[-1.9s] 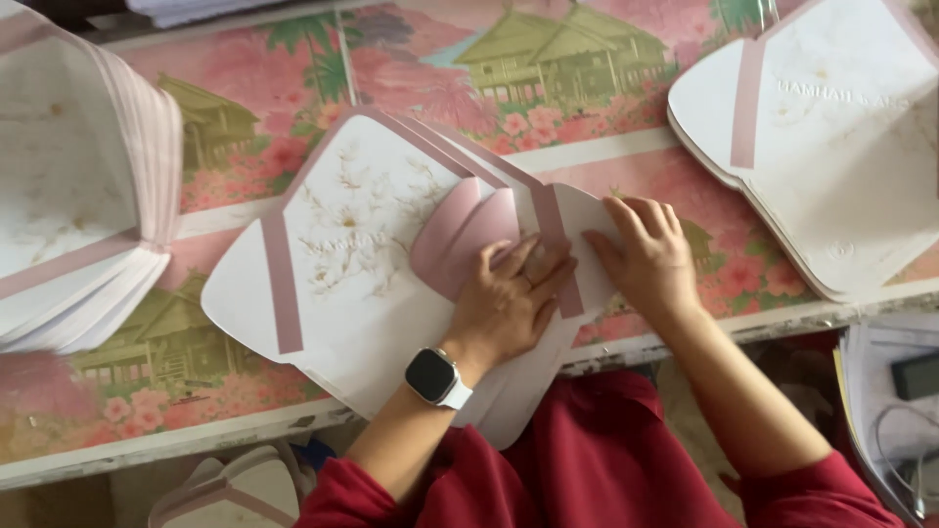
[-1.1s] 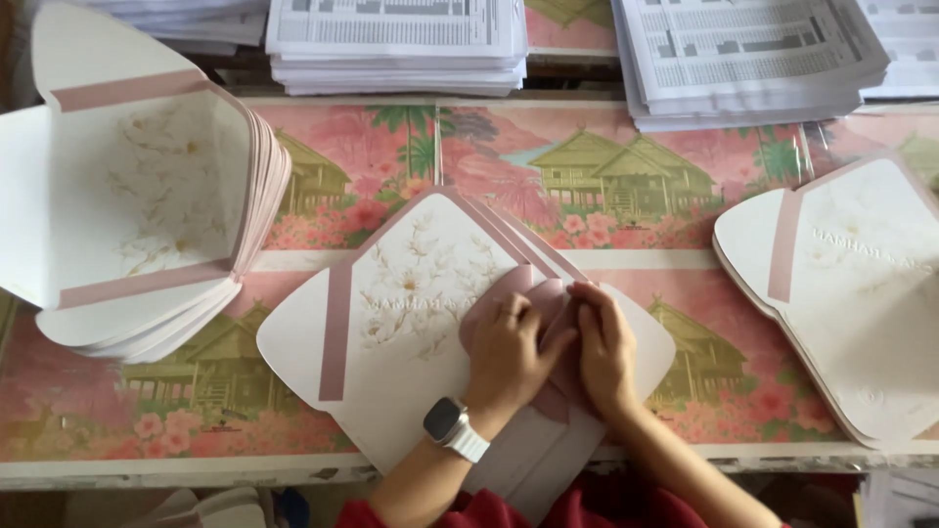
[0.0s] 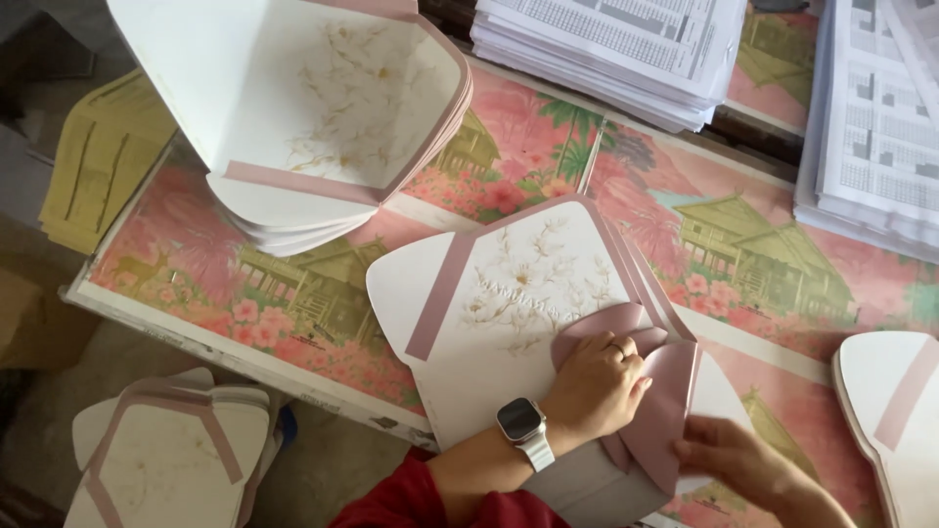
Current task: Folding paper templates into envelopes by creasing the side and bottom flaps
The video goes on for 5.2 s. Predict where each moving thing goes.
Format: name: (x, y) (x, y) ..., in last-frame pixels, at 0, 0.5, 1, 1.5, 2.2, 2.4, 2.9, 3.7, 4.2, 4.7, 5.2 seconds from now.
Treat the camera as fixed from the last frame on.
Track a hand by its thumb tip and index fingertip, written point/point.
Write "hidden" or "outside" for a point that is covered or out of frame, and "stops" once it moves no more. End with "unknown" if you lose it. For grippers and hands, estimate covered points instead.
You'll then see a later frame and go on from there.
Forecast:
stack of pink and white floral envelope templates: (543, 352) (553, 357) (547, 351) (544, 348) (534, 337) (538, 328) (536, 327) (545, 325) (537, 344) (543, 346) (555, 335)
left hand: (647, 378)/(634, 376) (658, 392)/(639, 368) (660, 412)/(663, 420) (667, 471)/(699, 442) (671, 419)/(645, 411) (664, 400)/(641, 370) (654, 386)/(636, 382) (662, 384)/(638, 381) (687, 445)/(693, 437) (673, 459)/(703, 435) (651, 439)/(672, 414)
right hand: (672, 432)/(650, 428) (668, 465)/(655, 473) (720, 418)/(750, 395) (732, 414)/(761, 401) (717, 383)/(714, 353) (721, 364)/(710, 345) (681, 379)/(677, 383) (653, 486)/(658, 488) (734, 430)/(754, 416) (813, 419)/(774, 395) (708, 382)/(724, 346)

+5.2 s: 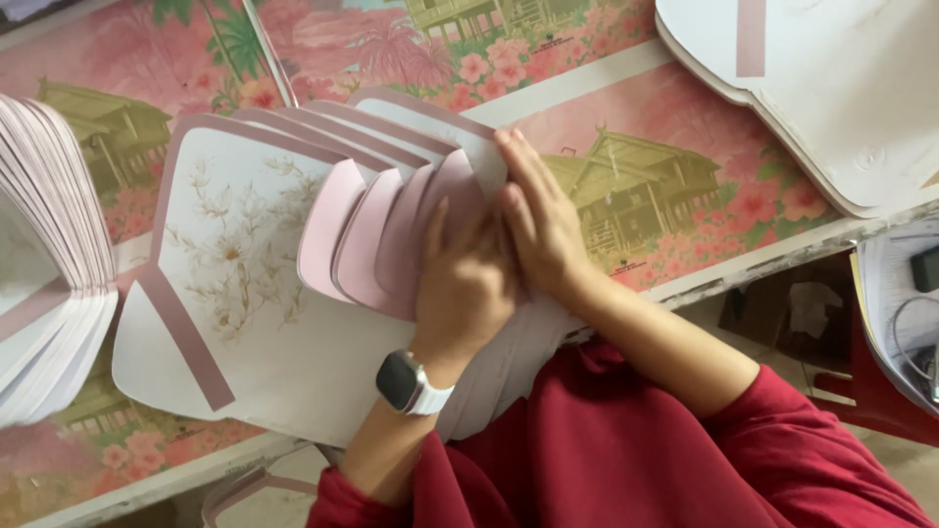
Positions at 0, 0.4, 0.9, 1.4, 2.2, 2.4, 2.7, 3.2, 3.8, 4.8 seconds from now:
stack of pink and white floral envelope templates: (337, 271) (349, 264) (342, 271) (345, 266) (346, 266) (347, 266) (350, 261) (357, 258) (415, 224) hidden
stack of pink and white floral envelope templates: (825, 70) (825, 70) (825, 70) (825, 70) (825, 70) (825, 70) (825, 70) (825, 70) (825, 70) (880, 23)
left hand: (516, 274)/(517, 237) (484, 215)/(465, 233) (479, 223)/(458, 233) (474, 221)/(459, 229) (474, 220)/(458, 229) (476, 218)/(457, 230) (477, 218)/(460, 232) (477, 216)/(462, 229) (377, 194)/(384, 194) (497, 328)/(510, 328)
right hand: (508, 190)/(500, 138) (486, 204)/(470, 154) (508, 179)/(501, 180) (523, 201)/(511, 207) (536, 243)/(541, 249) (551, 272)/(558, 278) (552, 267)/(557, 277) (553, 268)/(549, 278) (597, 289)/(634, 210) outside

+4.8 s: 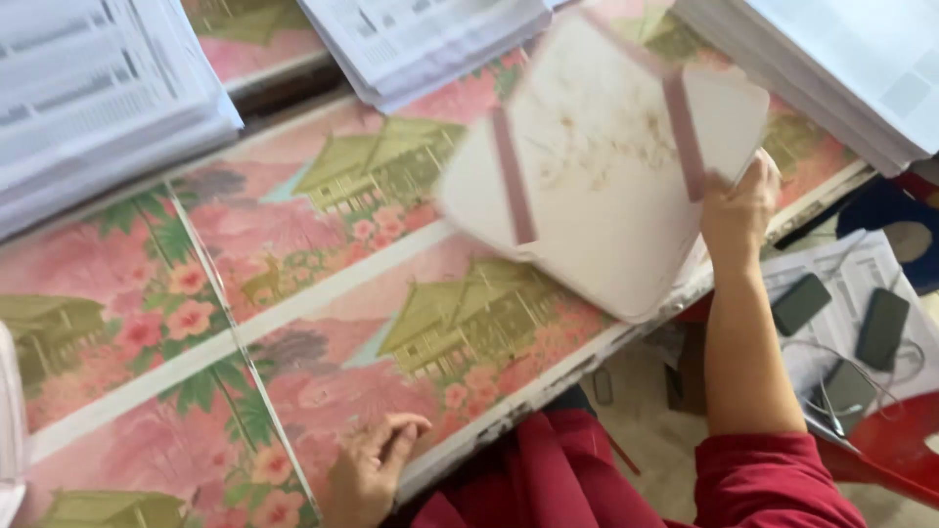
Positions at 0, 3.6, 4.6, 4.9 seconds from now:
stack of pink and white floral envelope templates: (605, 169) (377, 358) (331, 363) (322, 362)
left hand: (410, 430)/(424, 428) (401, 383)/(377, 320) (420, 356)/(422, 326) (387, 351)/(382, 330)
right hand: (713, 173)/(753, 145) (456, 259)/(465, 254) (429, 251)/(393, 229) (336, 329)/(329, 273)

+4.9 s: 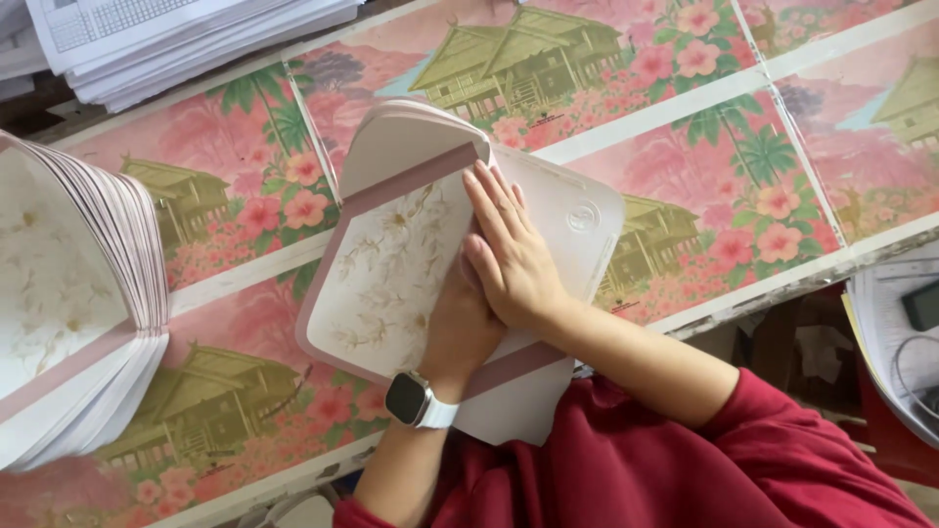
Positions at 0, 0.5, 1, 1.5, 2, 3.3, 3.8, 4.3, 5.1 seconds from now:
stack of pink and white floral envelope templates: (448, 271) (440, 271) (435, 269) (436, 270) (452, 269) (437, 271) (424, 289) (423, 290) (428, 279)
left hand: (508, 271)/(502, 248) (456, 245)/(438, 285) (447, 258)/(449, 257) (442, 251)/(435, 250) (459, 244)/(440, 266) (457, 242)/(441, 250) (437, 241)/(425, 274) (437, 242)/(429, 273) (526, 269)/(527, 263)
right hand: (466, 240)/(464, 179) (504, 131)/(484, 139) (490, 214)/(504, 221) (526, 292)/(519, 293) (559, 331)/(565, 341) (474, 236)/(456, 188) (484, 173)/(481, 179) (497, 276)/(500, 280) (577, 213)/(590, 167)

